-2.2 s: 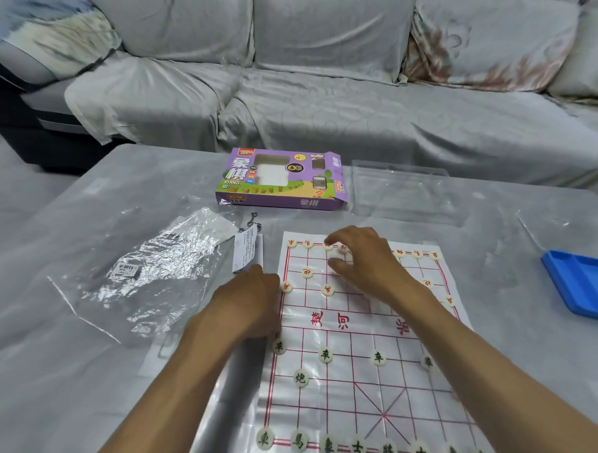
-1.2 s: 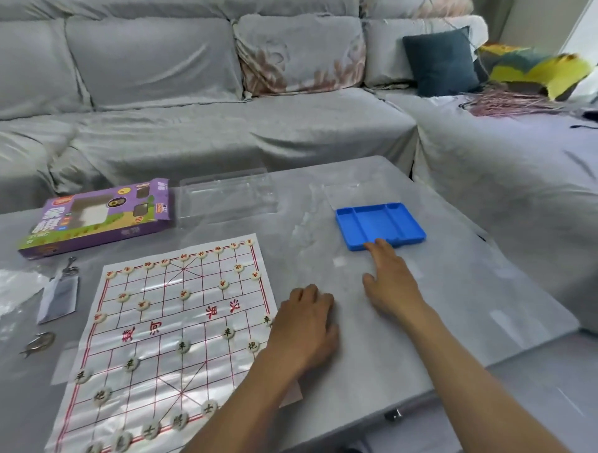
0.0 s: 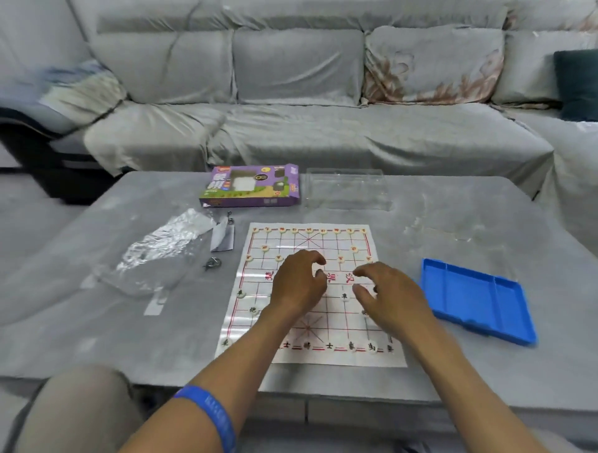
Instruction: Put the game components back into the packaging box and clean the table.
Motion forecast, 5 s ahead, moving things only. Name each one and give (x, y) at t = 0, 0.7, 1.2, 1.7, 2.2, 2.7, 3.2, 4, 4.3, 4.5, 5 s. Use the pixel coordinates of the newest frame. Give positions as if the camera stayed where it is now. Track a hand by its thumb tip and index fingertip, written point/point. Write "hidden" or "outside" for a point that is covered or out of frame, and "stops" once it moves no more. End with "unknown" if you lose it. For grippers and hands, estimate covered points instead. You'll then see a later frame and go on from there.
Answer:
folded white paper leaflet: (222, 235) (229, 241) (355, 249) (473, 291) (463, 301) (463, 297) stops
metal ring puzzle: (212, 263) (212, 263) (212, 263) (212, 263) (212, 263) (212, 263) (212, 263) (219, 263) (224, 266) (225, 267) (229, 264)
left hand: (316, 267)/(319, 258) (219, 241)/(218, 231) (348, 259)/(354, 241) (429, 293)/(446, 283) (437, 307)/(449, 299) (452, 326)/(454, 305) (397, 285)/(402, 272) (214, 259)/(218, 259) (217, 263)/(218, 257) (224, 266)/(220, 264) (232, 256)/(230, 252)
right hand: (348, 281)/(346, 265) (291, 275)/(287, 264) (381, 263)/(378, 251) (499, 286)/(502, 286) (473, 285)/(471, 282) (463, 292)/(471, 285) (428, 260)/(422, 258) (294, 272)/(290, 271) (285, 274)/(280, 273) (288, 274)/(282, 274) (271, 265)/(267, 258)

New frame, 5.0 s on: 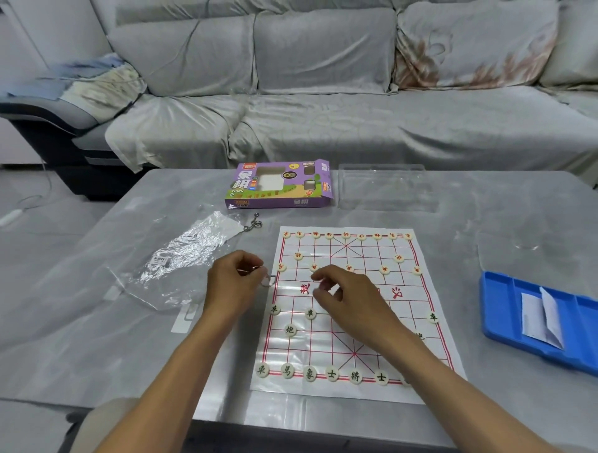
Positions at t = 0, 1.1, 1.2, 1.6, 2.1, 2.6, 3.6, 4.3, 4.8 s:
metal ring puzzle: (263, 277) outside outside hidden hidden hidden hidden (587, 331) (587, 331)
twisted metal wire puzzle: (253, 222) (253, 222) (253, 222) (253, 222) (253, 222) (258, 216) (256, 226) (367, 248) (588, 293)
left hand: (267, 269)/(266, 265) (378, 298)/(392, 291) (399, 301)/(412, 293) (392, 292)/(407, 286) (248, 234)/(254, 225) (261, 221)/(262, 218) (253, 231)/(257, 227) (370, 260)/(371, 249) (518, 282)/(530, 274)
right hand: (315, 282)/(309, 274) outside outside (548, 285)/(528, 281) (333, 264)/(325, 255) (343, 258)/(332, 251) (339, 262)/(330, 258) (371, 241)/(346, 249) (567, 270)/(567, 287)

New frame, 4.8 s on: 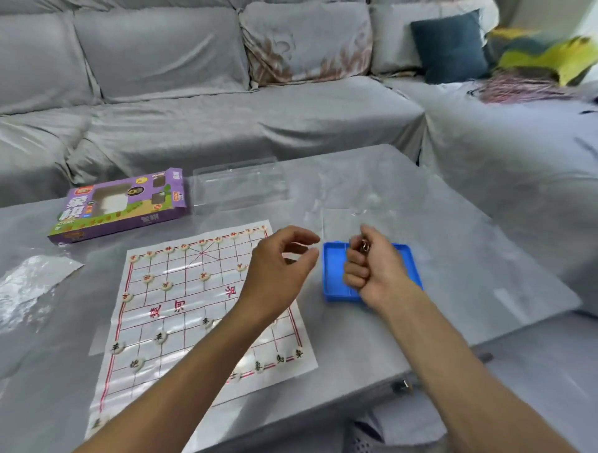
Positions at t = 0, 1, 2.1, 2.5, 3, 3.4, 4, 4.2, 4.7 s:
twisted metal wire puzzle: (364, 246) (407, 299) (407, 299) (407, 299) (407, 299) (407, 299) (407, 299) hidden hidden
left hand: (318, 251)/(324, 241) (335, 287)/(335, 284) (313, 274)/(320, 264) (339, 291)/(344, 270) (364, 289)/(348, 279) (363, 284)/(347, 278) (364, 284)/(352, 277) (364, 283)/(352, 277) (332, 263)/(332, 261)
right hand: (362, 228)/(359, 243) (408, 245)/(404, 244) (452, 264)/(425, 249) (410, 248)/(402, 251) (361, 293)/(391, 291) (359, 295)/(389, 289) (359, 294)/(387, 290) (359, 291)/(388, 291) (347, 298)/(360, 254)

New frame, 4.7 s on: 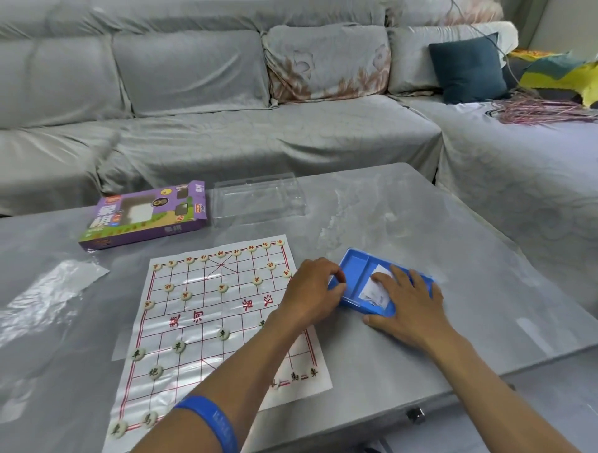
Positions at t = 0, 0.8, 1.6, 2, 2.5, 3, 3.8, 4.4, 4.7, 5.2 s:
blue plastic case with clear lid: (379, 285) (362, 253) (499, 267) (447, 268) (365, 287) (376, 262) (361, 267) (366, 260) (367, 253) (367, 253)
folded white paper leaflet: (377, 288) (360, 254) (504, 269) (450, 267) (361, 284) (372, 260) (359, 265) (360, 263) (360, 254) (360, 254)
metal ring puzzle: hidden hidden hidden hidden (408, 285) (372, 235) (337, 242) (337, 243) (339, 232) (339, 232)
twisted metal wire puzzle: hidden hidden hidden hidden (415, 303) (351, 237) (328, 250) (328, 251) (330, 239) (330, 239)
clear plastic packaging tray: (258, 198) (264, 196) (382, 241) (382, 280) (374, 274) stops
left hand: (346, 280)/(345, 278) (268, 212)/(271, 203) (360, 269)/(367, 258) (346, 276)/(363, 259) (336, 259)/(328, 255) (378, 279)/(358, 258) (356, 281)/(343, 258) (344, 274)/(342, 260) (254, 231)/(247, 212) (201, 222)/(188, 219)
right hand: (360, 316)/(374, 272) (343, 269)/(358, 238) (477, 286)/(525, 274) (449, 303)/(476, 258) (394, 318)/(402, 258) (406, 265)/(415, 248) (396, 262)/(398, 255) (351, 273)/(358, 254) (344, 263)/(351, 243) (336, 256)/(346, 236)

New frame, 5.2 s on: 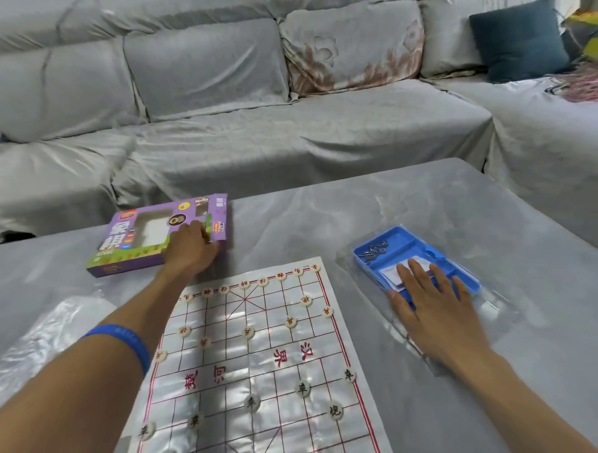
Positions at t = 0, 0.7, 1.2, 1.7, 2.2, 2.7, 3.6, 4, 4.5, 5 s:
blue plastic case with clear lid: (415, 272) (415, 272) (495, 316) (483, 321) (484, 326) (482, 334) (476, 394) (486, 367) (471, 356) (456, 348)
folded white paper leaflet: (405, 272) (405, 272) (484, 310) (473, 317) (472, 321) (471, 329) (463, 387) (473, 360) (458, 349) (445, 343)
metal ring puzzle: (378, 248) (378, 248) (424, 267) (471, 288) (478, 289) (469, 295) (431, 351) (453, 317) (448, 308) (437, 301)
twisted metal wire puzzle: (368, 255) (368, 255) (407, 272) (448, 291) (451, 291) (442, 300) (411, 367) (428, 328) (422, 317) (412, 312)
clear plastic packaging tray: (428, 291) (428, 291) (539, 364) (531, 367) (532, 371) (529, 384) outside (553, 428) (530, 408) (505, 395)
purple cardboard chess box: (161, 234) (335, 210) (492, 274) (441, 252) (422, 239) (422, 261) (435, 278) (440, 280) (439, 281) (455, 280)
left hand: (220, 244)/(206, 242) (290, 208)/(294, 215) (414, 286)/(436, 287) (396, 316)/(401, 284) (390, 307)/(395, 270) (404, 318)/(408, 266) (389, 337)/(414, 301) (384, 333)/(412, 301) (399, 339)/(423, 304) (413, 330)/(431, 307)
right hand: (393, 291)/(401, 262) (431, 308)/(438, 277) outside outside (590, 333)/(588, 347) (580, 336)/(578, 345) (559, 367)/(537, 363) (581, 357)/(556, 349) (561, 347)/(541, 343) (542, 337)/(530, 328)

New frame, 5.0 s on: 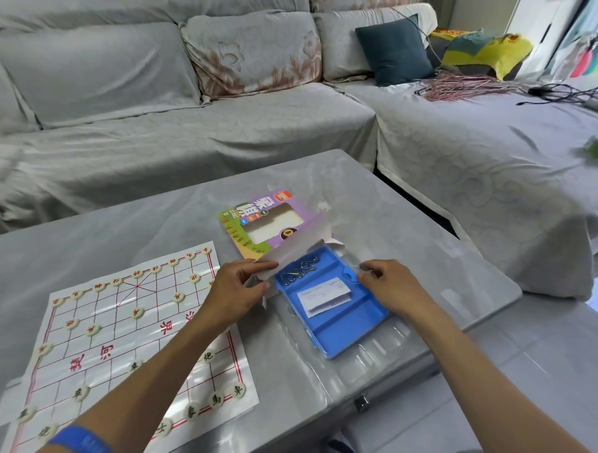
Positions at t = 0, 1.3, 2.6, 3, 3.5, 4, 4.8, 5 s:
blue plastic case with clear lid: (331, 299) (297, 255) (279, 233) hidden hidden hidden (305, 245) (304, 244)
folded white paper leaflet: (324, 297) hidden hidden hidden hidden hidden (300, 250) (300, 247)
clear plastic packaging tray: (343, 319) (305, 296) (279, 237) hidden hidden hidden hidden hidden
purple cardboard chess box: (273, 233) (283, 235) (280, 227) (276, 220) (267, 205) (271, 205) (313, 262) (314, 255)
left hand: (271, 282)/(279, 261) (271, 289)/(284, 265) (212, 242)/(200, 203) (224, 228)/(220, 210) (207, 191)/(216, 175) (220, 190)/(227, 174) (295, 279)/(279, 251) (299, 276)/(277, 248)
right hand: (359, 271)/(358, 268) (320, 309)/(319, 300) (337, 226)/(345, 210) (337, 205)/(347, 173) (324, 153)/(322, 146) (325, 166)/(320, 163) (378, 257)/(362, 252) (310, 293)/(291, 291)

